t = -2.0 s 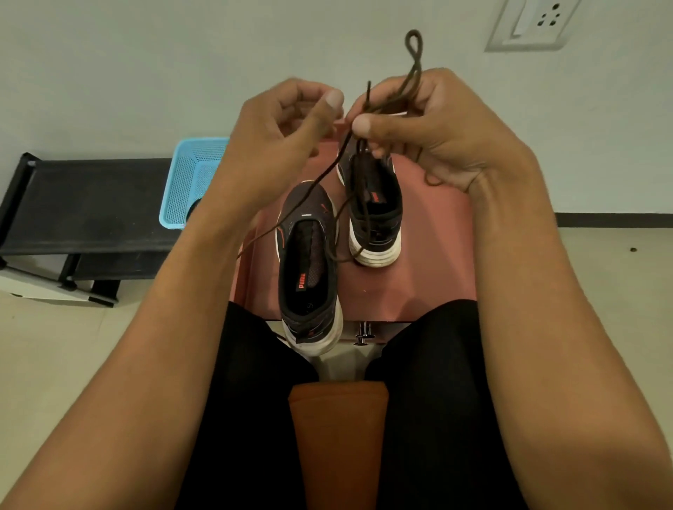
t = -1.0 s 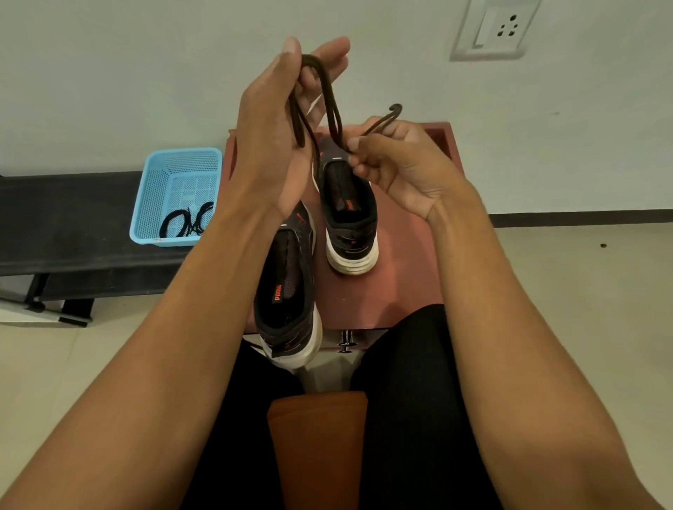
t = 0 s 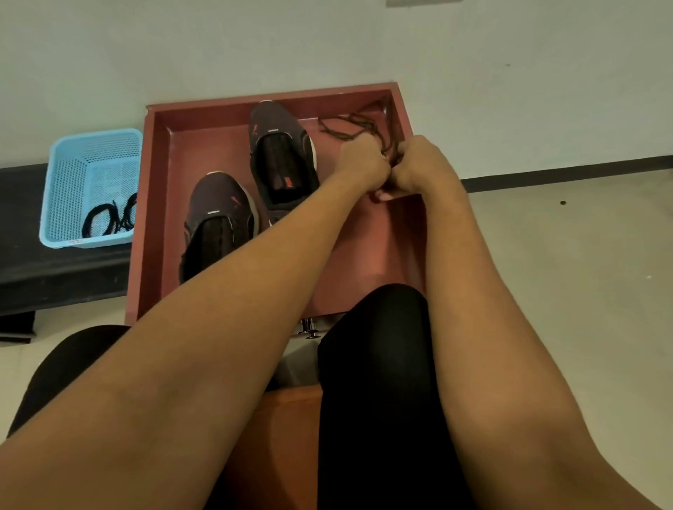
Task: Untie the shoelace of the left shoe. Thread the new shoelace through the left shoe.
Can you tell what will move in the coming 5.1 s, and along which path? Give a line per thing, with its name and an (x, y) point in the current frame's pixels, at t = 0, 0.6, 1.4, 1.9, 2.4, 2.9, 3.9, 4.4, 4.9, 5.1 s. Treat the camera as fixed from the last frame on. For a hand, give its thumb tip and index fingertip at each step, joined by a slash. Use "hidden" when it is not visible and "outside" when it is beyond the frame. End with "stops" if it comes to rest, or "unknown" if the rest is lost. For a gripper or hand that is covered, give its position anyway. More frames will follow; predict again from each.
brown shoelace: (390, 168) (396, 200) (385, 187) stops
black shoelace: (101, 220) (101, 220) (101, 220) (101, 220) (101, 220) (100, 220) (22, 191) outside outside outside
left hand: (379, 157)/(373, 166) (378, 180)/(369, 185) (380, 150)/(383, 143) (212, 174)/(205, 139) (46, 168)/(56, 156) (91, 209)/(71, 188) outside outside (86, 74)/(99, 67) (134, 134)/(145, 132)
right hand: (385, 180)/(392, 174) (405, 177)/(396, 175) (389, 110)/(377, 110) (198, 95)/(196, 96) (55, 155)/(58, 149) (100, 196)/(100, 184) (25, 160)/(29, 156) outside outside outside

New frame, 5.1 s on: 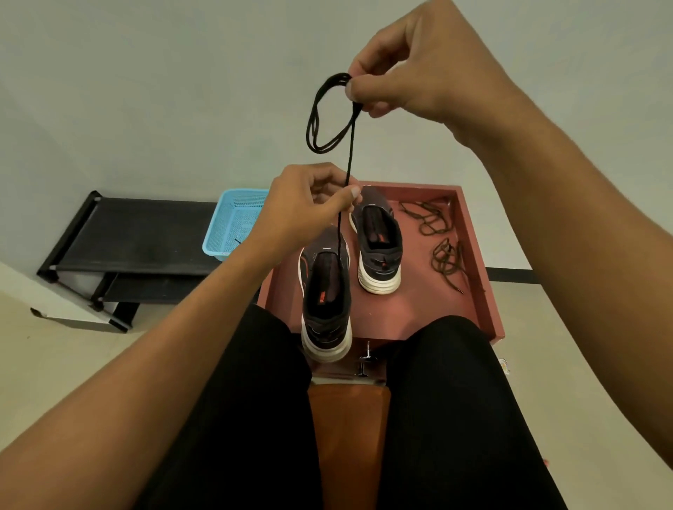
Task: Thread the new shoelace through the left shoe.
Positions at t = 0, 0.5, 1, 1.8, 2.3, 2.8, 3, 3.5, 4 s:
black shoelace: (334, 114) (426, 220) (386, 298) (381, 301) stops
left hand: (354, 194)/(355, 194) (331, 255)/(330, 256) (335, 260)/(330, 266) (345, 233)/(351, 232) (333, 235)/(330, 239) (339, 241)/(336, 241) (343, 242)/(338, 241) (338, 247)/(335, 246) (337, 261)/(332, 256)
right hand: (360, 90)/(361, 91) (446, 209)/(449, 204) (403, 295)/(402, 291) (342, 254)/(328, 224) (341, 237)/(343, 226) (344, 237)/(346, 234) (339, 242)/(340, 240) (350, 244)/(350, 245) (347, 251)/(341, 247)

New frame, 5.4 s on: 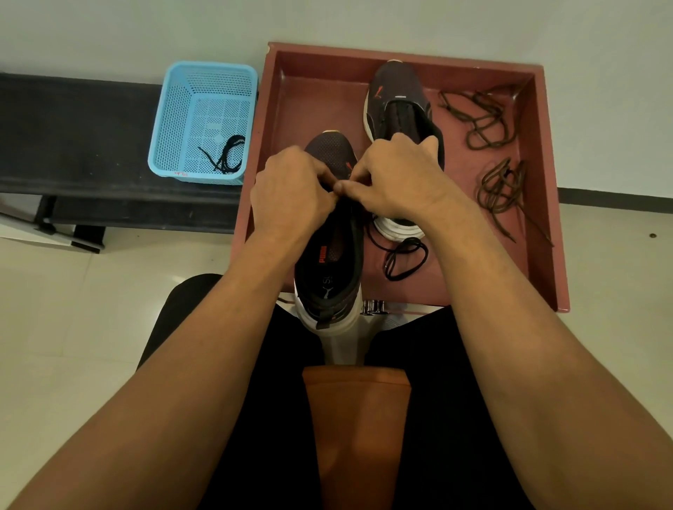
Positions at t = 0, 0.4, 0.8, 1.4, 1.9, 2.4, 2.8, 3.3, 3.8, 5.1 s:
black shoelace: (403, 257) (400, 259) (393, 262) (400, 260) (399, 259) (392, 269) (313, 193) (422, 248) stops
left hand: (340, 183)/(336, 175) (339, 186)/(338, 183) (331, 188)/(335, 188) (329, 177)/(321, 182) (334, 198)/(308, 195) (309, 199)/(308, 188) (311, 198)/(309, 187) (303, 193)/(316, 182) (301, 181)/(310, 170) (302, 192)/(313, 170)
right hand: (336, 178)/(351, 189) (343, 216)/(366, 205) (362, 203)/(363, 195) (338, 179)/(329, 165) (327, 185)/(329, 182) (322, 182)/(328, 172) (319, 187)/(323, 178) (328, 179)/(326, 188) (319, 177)/(322, 175) (321, 174)/(318, 175)

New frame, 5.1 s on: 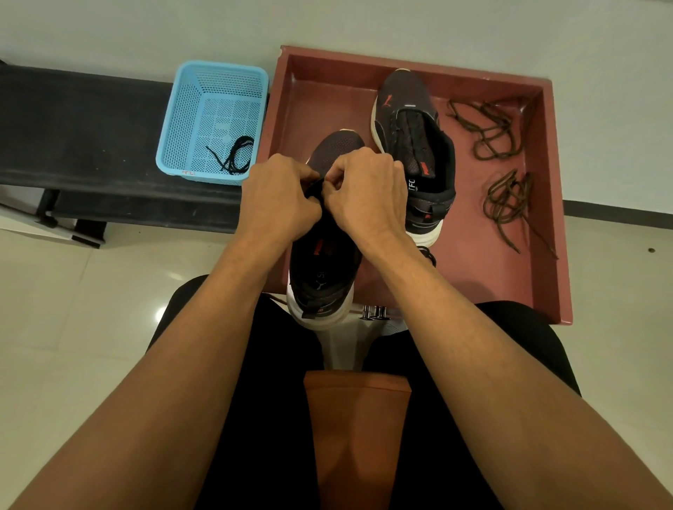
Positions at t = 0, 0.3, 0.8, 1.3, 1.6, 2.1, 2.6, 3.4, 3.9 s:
black shoelace: (426, 256) (424, 256) (425, 256) (425, 257) (311, 173) (322, 176) (303, 174) stops
left hand: (310, 196)/(322, 175) (313, 196)/(319, 177) (317, 195)/(319, 177) (322, 170)/(319, 172) (277, 150)/(285, 162) (306, 169)/(316, 159) (269, 159)/(270, 157) (268, 167)/(272, 165) (265, 166)/(269, 163)
right hand: (330, 179)/(327, 179) (331, 181)/(328, 177) (334, 180)/(337, 184) (332, 176)/(333, 178) (328, 178)/(336, 172) (330, 183)/(335, 169) (346, 185)/(358, 177) (350, 183)/(358, 180) (356, 182)/(361, 180)

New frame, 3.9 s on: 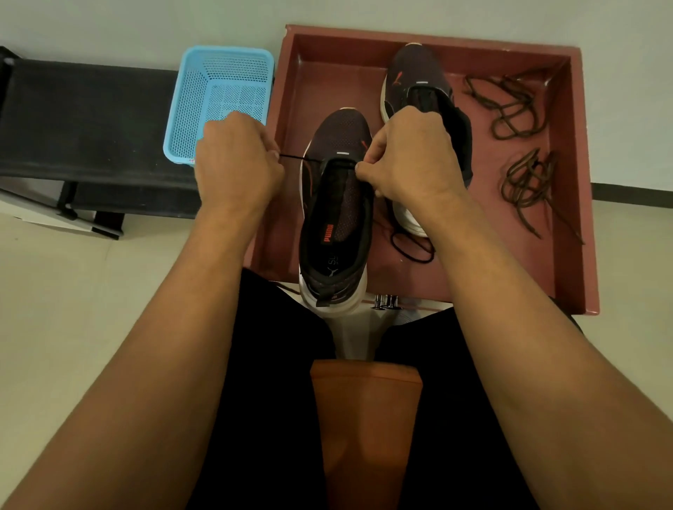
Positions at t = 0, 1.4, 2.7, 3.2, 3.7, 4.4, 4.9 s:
black shoelace: (313, 161) (387, 249) (387, 229) (297, 161) (316, 94) (309, 68) (495, 53)
left hand: (270, 151)/(275, 148) (310, 160)/(316, 152) (312, 156)/(308, 165) (314, 87)/(335, 118) outside/(396, 0) unknown
right hand: (364, 165)/(370, 163) (362, 166)/(376, 157) (366, 157)/(365, 152) (369, 127)/(365, 121) outside unknown

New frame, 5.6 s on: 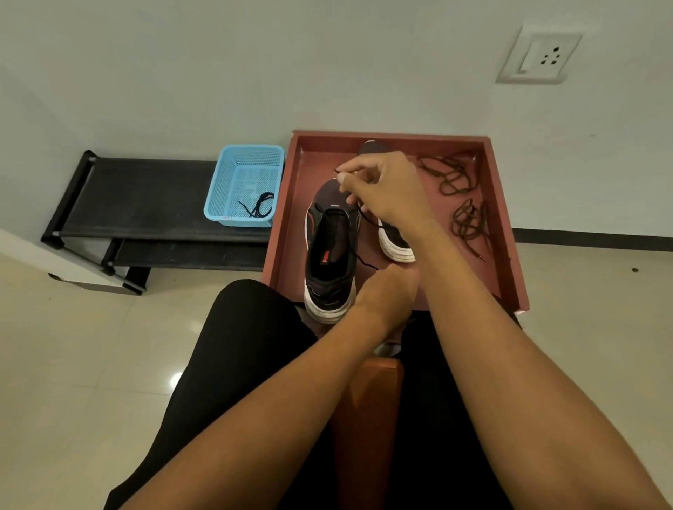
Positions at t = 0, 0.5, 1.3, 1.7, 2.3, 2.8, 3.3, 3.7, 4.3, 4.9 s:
black shoelace: (361, 226) (374, 268) (359, 260) (360, 262) (357, 261) (359, 263) (356, 263) (348, 256) (353, 259) (356, 261)
left hand: (399, 291)/(402, 295) (304, 206)/(303, 214) (314, 222)/(321, 210) (316, 215)/(320, 215) (307, 211)/(310, 220) (314, 218)/(315, 215) (319, 216)/(320, 212) (295, 217)/(294, 215) (309, 219)/(312, 212) (317, 218)/(318, 214)
right hand: (345, 179)/(340, 178) (338, 204)/(337, 205) (328, 215)/(328, 217) stops

